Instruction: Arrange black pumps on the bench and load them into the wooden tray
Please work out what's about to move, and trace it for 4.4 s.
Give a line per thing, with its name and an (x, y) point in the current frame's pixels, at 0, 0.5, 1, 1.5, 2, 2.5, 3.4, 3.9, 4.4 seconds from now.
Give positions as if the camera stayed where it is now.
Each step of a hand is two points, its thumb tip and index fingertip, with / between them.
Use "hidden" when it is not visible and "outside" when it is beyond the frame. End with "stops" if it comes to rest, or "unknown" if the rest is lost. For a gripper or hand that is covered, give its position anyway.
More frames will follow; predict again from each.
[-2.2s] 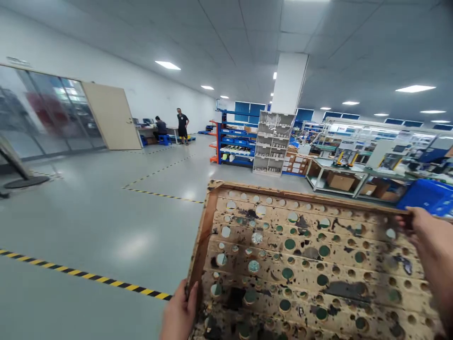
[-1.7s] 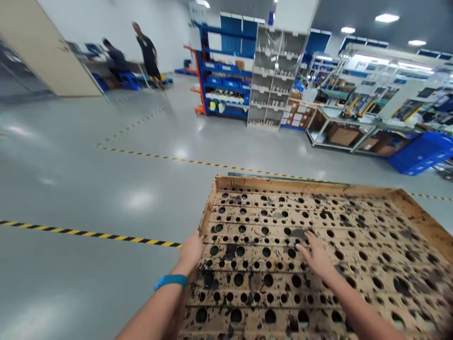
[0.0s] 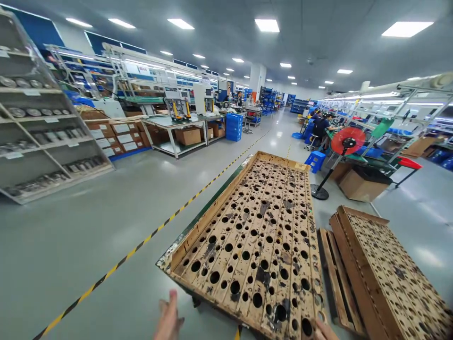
perforated wooden tray: (256, 236) (250, 207) (245, 186) (244, 163) (247, 152) (253, 140) (267, 134) (274, 133) (283, 133)
green-topped metal cart: (195, 225) (209, 188) (218, 166) (222, 179) (227, 162) (234, 151) (253, 142) (264, 141) (276, 141)

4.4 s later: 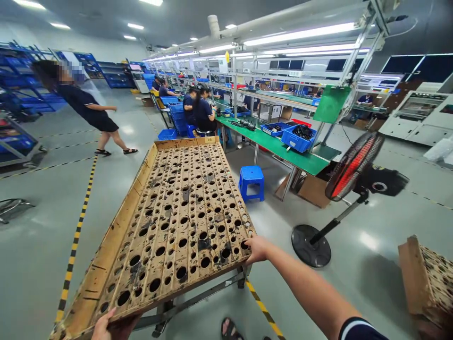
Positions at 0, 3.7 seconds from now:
perforated wooden tray: (177, 215) (182, 144)

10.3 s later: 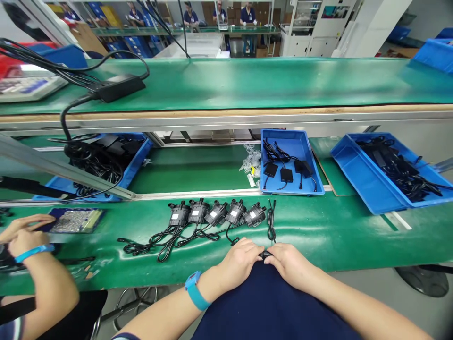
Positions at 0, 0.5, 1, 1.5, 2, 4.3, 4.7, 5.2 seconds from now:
black pump with cable: (235, 212) (234, 213) (234, 216) (234, 215) (222, 217) hidden hidden hidden
black controller box with cable: (268, 254) (262, 246) (256, 252) (249, 260) (240, 270) outside hidden hidden
right hand: (265, 257)/(268, 266) (253, 251)/(264, 248) (251, 249)/(257, 253) (246, 252)/(255, 264) (222, 229)/(226, 248) unknown

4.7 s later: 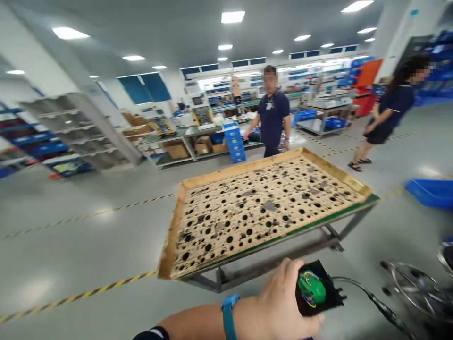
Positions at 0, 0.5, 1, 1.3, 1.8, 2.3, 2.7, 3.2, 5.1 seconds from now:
black pump with cable: hidden (258, 171) (202, 188) (203, 188) (201, 183) (201, 183) (201, 183) (201, 183) hidden
black controller box with cable: (316, 288) (188, 223) (195, 231) (195, 234) (195, 234) (196, 211) (196, 232) (192, 234) hidden
left hand: (321, 328)/(305, 268) (192, 225)/(186, 223) (199, 233)/(187, 236) (200, 234)/(189, 236) (195, 227)/(191, 235) (191, 209)/(194, 212) (193, 229)/(194, 229) (186, 233)/(182, 236) unknown

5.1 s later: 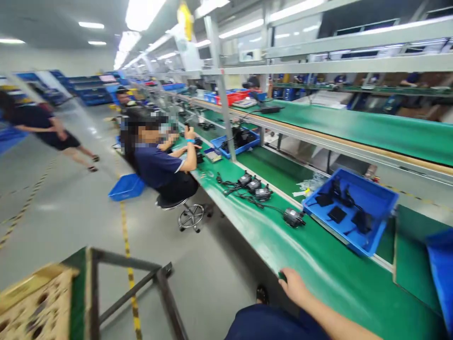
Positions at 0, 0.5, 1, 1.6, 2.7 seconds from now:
black pump with cable: (293, 218) (293, 218) (293, 218) (292, 217) (299, 206)
black controller box with cable: (362, 221) (362, 221) (369, 216) (327, 248) (304, 244)
right hand: (283, 281)/(278, 273) (355, 238)/(355, 237) (384, 217)/(382, 218) (328, 243)/(325, 243) (298, 230)/(292, 231)

